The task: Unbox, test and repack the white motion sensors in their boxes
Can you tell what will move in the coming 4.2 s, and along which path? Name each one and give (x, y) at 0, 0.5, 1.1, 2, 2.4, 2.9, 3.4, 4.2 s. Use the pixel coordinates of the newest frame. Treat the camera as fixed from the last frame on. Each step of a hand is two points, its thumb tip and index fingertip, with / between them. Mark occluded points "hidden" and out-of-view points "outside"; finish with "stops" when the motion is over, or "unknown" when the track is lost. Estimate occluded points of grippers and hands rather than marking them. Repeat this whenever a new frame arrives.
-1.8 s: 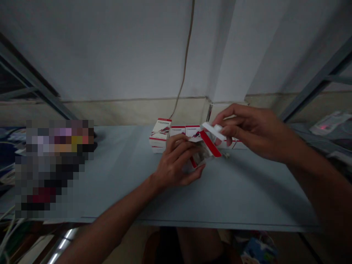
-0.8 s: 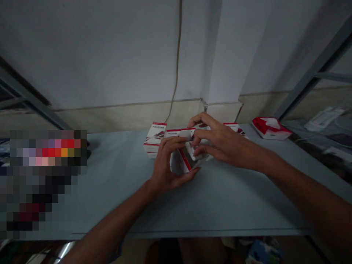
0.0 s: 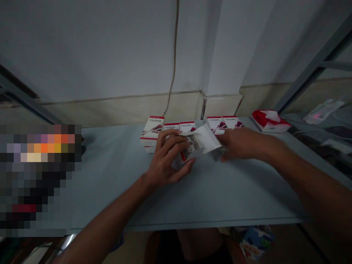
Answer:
red and white sensor box: (187, 148) (188, 151) (185, 156) (186, 156) (176, 153) (182, 153) (178, 148) (181, 147)
small white mounting piece: (224, 150) (220, 134) (197, 159) hidden hidden hidden hidden hidden
left hand: (193, 160)/(193, 148) (195, 162)/(195, 150) (201, 168)/(189, 143) (203, 168)/(189, 136) (190, 158)/(177, 128) (193, 161)/(185, 136) (189, 150)/(179, 136) (193, 154)/(179, 133)
right hand: (226, 156)/(218, 146) (213, 138)/(210, 140) (196, 154)/(193, 159) (194, 152)/(192, 160) (188, 142)/(187, 137) (187, 155)/(188, 138) (184, 145)/(180, 133) (182, 147)/(183, 143)

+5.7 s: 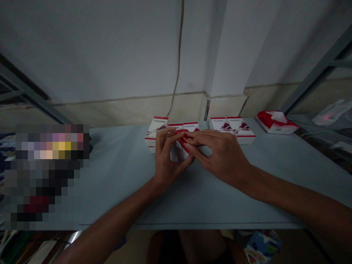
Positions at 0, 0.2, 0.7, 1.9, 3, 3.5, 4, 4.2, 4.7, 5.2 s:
red and white sensor box: (182, 148) (184, 144) (182, 150) (173, 130) (173, 122) stops
red and white sensor box: (220, 125) (220, 125) (220, 125) (220, 125) (222, 130) (217, 130) (195, 144) (198, 139) (203, 144) (193, 142)
left hand: (193, 149)/(186, 134) (200, 156)/(179, 126) (195, 152)/(187, 138) (157, 128)/(157, 122) (168, 133)/(169, 126) (185, 149)/(192, 142) (200, 168)/(200, 137) (203, 163)/(194, 129) (188, 149)/(207, 142) (183, 146)/(202, 137)
right hand: (187, 144)/(187, 147) (189, 142)/(189, 145) (187, 149)/(186, 148) (177, 145)/(172, 124) (211, 143)/(216, 127) (227, 132)/(220, 125) (218, 172)/(220, 156) (227, 159)/(218, 139) (225, 149)/(225, 123) (231, 148)/(216, 139)

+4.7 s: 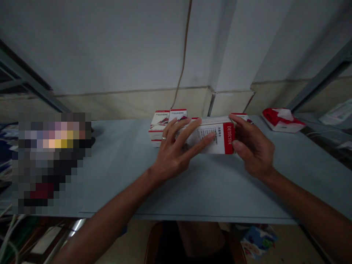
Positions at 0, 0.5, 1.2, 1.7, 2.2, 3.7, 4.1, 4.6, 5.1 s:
red and white sensor box: (212, 136) (202, 133) (201, 131) (201, 133) (200, 140) (190, 133) (192, 136) (199, 138) (203, 143)
white mounting bracket: hidden hidden hidden hidden hidden (215, 135) (212, 157) stops
left hand: (191, 143)/(211, 137) (186, 140)/(207, 131) (189, 142)/(204, 135) (186, 142)/(204, 135) (187, 151)/(207, 138) (182, 149)/(194, 124) (183, 148)/(198, 126) (185, 148)/(205, 135) (189, 157)/(207, 143)
right hand: (229, 145)/(231, 117) (235, 143)/(220, 134) (220, 139)/(216, 130) (217, 143)/(219, 126) (215, 149)/(211, 133) (223, 132)/(225, 133) (213, 144)/(209, 138) (217, 140)/(212, 133) (228, 130)/(227, 134)

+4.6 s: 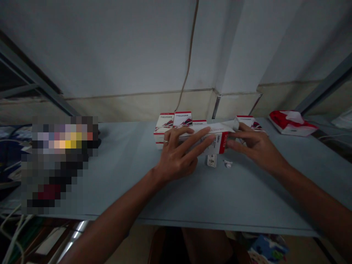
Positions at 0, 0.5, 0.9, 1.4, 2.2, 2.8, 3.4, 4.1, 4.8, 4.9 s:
red and white sensor box: (207, 139) (209, 145) (179, 162) (190, 154) stops
white motion sensor: hidden (235, 141) (235, 128) (241, 124) (228, 135) (244, 124) (249, 119) (221, 127) (184, 118) (183, 117)
clear plastic bag: hidden (238, 141) (240, 128) (246, 124) (234, 135) (243, 117) (209, 186) (205, 186) stops
left hand: (191, 149)/(213, 137) (196, 159)/(215, 145) (171, 174)/(183, 163) (182, 164)/(193, 155) (217, 116)/(207, 133) (244, 81)/(233, 94) (184, 178)/(178, 183) (215, 144)/(220, 114) (178, 137)/(168, 115) (175, 134)/(162, 112)
right hand: (225, 142)/(220, 135) (236, 131)/(236, 135) (257, 116)/(252, 118) (261, 115)/(254, 116) (256, 117)/(240, 120) (257, 116)/(242, 118) (266, 110)/(258, 115) (245, 129)/(235, 117) (319, 99)/(322, 108) (326, 98)/(328, 108)

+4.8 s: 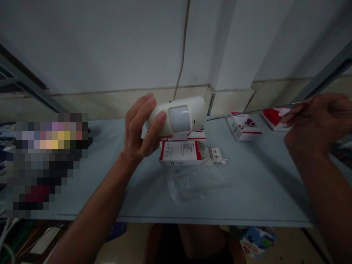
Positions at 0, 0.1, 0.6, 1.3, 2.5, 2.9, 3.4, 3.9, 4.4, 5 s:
white motion sensor: (177, 117) (176, 115) (179, 131) (181, 116) (209, 139) (243, 157) (225, 164) (217, 150) (212, 150) (218, 163)
clear plastic bag: (197, 186) (197, 186) (197, 186) (197, 186) (197, 186) (202, 185) (207, 173) (211, 159) (212, 170) (217, 160)
left hand: (171, 136)/(160, 113) (167, 133)/(154, 111) (160, 112)/(171, 110) (165, 116)/(177, 126) (200, 150)/(197, 131) (209, 164)/(214, 149) (207, 164)/(216, 139) (215, 170)/(209, 132) (216, 178)/(203, 126) (213, 164)/(211, 157)
right hand: (308, 97)/(310, 106) (314, 96)/(316, 106) (329, 104)/(312, 109) (318, 97)/(297, 106) (235, 130)/(217, 124) (232, 140)/(229, 146) (218, 150)/(220, 157) (229, 162)/(215, 126) (223, 152)/(230, 128) (231, 149)/(235, 142)

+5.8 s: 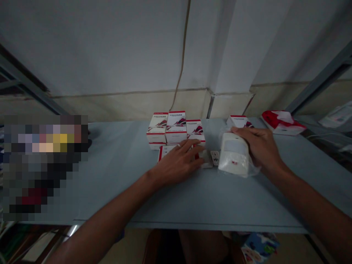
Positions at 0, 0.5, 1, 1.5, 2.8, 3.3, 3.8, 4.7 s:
red and white sensor box: (177, 155) (180, 156) (178, 156) (179, 155) (189, 159) (194, 150) (197, 152) (194, 156)
white motion sensor: (234, 155) (229, 145) (214, 143) (205, 145) hidden hidden hidden hidden
clear plastic bag: (237, 156) (228, 147) (218, 141) (209, 143) (205, 153) (203, 147) hidden hidden
white mounting bracket: (215, 157) (215, 157) (215, 157) hidden hidden (217, 161) (215, 157) (207, 143)
left hand: (199, 166)/(202, 163) (203, 169)/(208, 168) (203, 163)/(207, 163) (205, 162)/(209, 157) (209, 177)/(211, 166) (203, 163)/(208, 155) (204, 166)/(202, 164) (210, 167)/(200, 146)
right hand: (230, 129)/(233, 136) (234, 123)/(240, 135) (223, 138)/(231, 141) (212, 163)/(203, 158) (212, 166)/(213, 145) (218, 168)/(214, 158) (220, 150)/(213, 134) (214, 146)/(206, 149)

